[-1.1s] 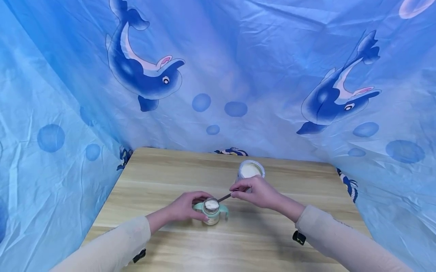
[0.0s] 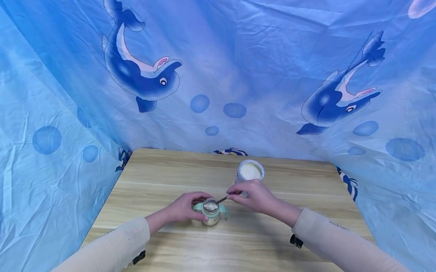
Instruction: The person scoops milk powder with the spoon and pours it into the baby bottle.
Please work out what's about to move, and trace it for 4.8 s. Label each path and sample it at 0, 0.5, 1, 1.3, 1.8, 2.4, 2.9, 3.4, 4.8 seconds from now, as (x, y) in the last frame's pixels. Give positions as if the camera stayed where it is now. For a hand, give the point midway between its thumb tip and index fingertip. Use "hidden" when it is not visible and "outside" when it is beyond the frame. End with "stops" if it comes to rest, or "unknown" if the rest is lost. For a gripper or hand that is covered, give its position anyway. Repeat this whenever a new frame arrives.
metal spoon: (223, 199) (223, 202) (226, 205) (228, 207) (229, 204) (234, 196) (253, 182) (268, 171) (270, 169)
left hand: (207, 211) (207, 212) (207, 212) (207, 212) (207, 212) (205, 204) (217, 184) (233, 173) (243, 171)
right hand: (224, 198) (224, 204) (228, 209) (231, 210) (232, 207) (244, 196) (263, 183) (277, 173) (274, 169)

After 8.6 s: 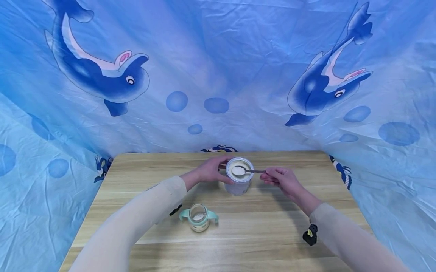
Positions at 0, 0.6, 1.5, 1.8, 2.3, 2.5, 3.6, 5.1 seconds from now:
metal spoon: (253, 172) (254, 172) (253, 169) (249, 171) (240, 177) (237, 178) (213, 203) (208, 204)
left hand: (231, 172) (231, 171) (226, 169) (215, 170) (196, 183) (190, 189) (184, 217) (191, 220)
right hand: (261, 172) (263, 173) (263, 170) (259, 172) (252, 176) (249, 179) (224, 199) (216, 198)

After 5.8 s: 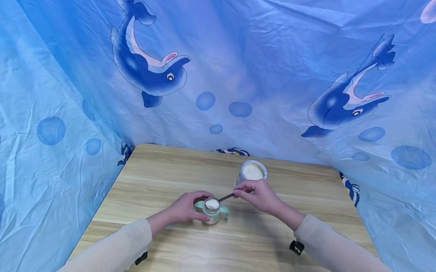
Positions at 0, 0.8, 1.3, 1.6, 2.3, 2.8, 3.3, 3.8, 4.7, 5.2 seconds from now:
metal spoon: (225, 198) (222, 199) (225, 202) (227, 204) (231, 201) (241, 191) (265, 174) (272, 170) (267, 171) (264, 176)
left hand: (209, 211) (209, 210) (209, 210) (209, 210) (208, 210) (210, 198) (227, 180) (237, 171) (245, 171) (245, 171)
right hand: (230, 195) (224, 196) (228, 203) (230, 208) (237, 203) (251, 194) (275, 177) (279, 173) (272, 173) (270, 178)

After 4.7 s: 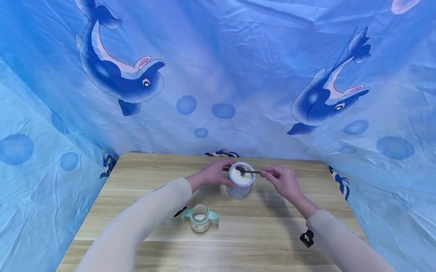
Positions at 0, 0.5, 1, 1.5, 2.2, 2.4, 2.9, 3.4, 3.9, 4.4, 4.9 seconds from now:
metal spoon: (254, 172) (252, 178) (251, 181) (253, 181) (254, 181) (255, 180) (255, 179) (254, 179) (254, 179) (256, 177) (255, 174)
right hand: (259, 174) (257, 180) (259, 184) (260, 183) (261, 184) (262, 183) (263, 185) (263, 185) (263, 185) (265, 183) (265, 181)

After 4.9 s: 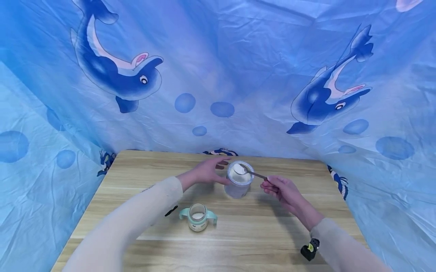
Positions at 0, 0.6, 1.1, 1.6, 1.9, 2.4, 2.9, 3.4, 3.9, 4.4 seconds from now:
metal spoon: (254, 174) (247, 176) (239, 181) (228, 186) (222, 192) (218, 202) (218, 205) (216, 207) stops
left hand: (227, 171) (213, 176) (195, 188) (185, 201) (185, 208) (188, 216) (193, 217) stops
right hand: (264, 180) (259, 182) (251, 186) (240, 191) (234, 196) (230, 204) (229, 206) (226, 207) (225, 205) (222, 204)

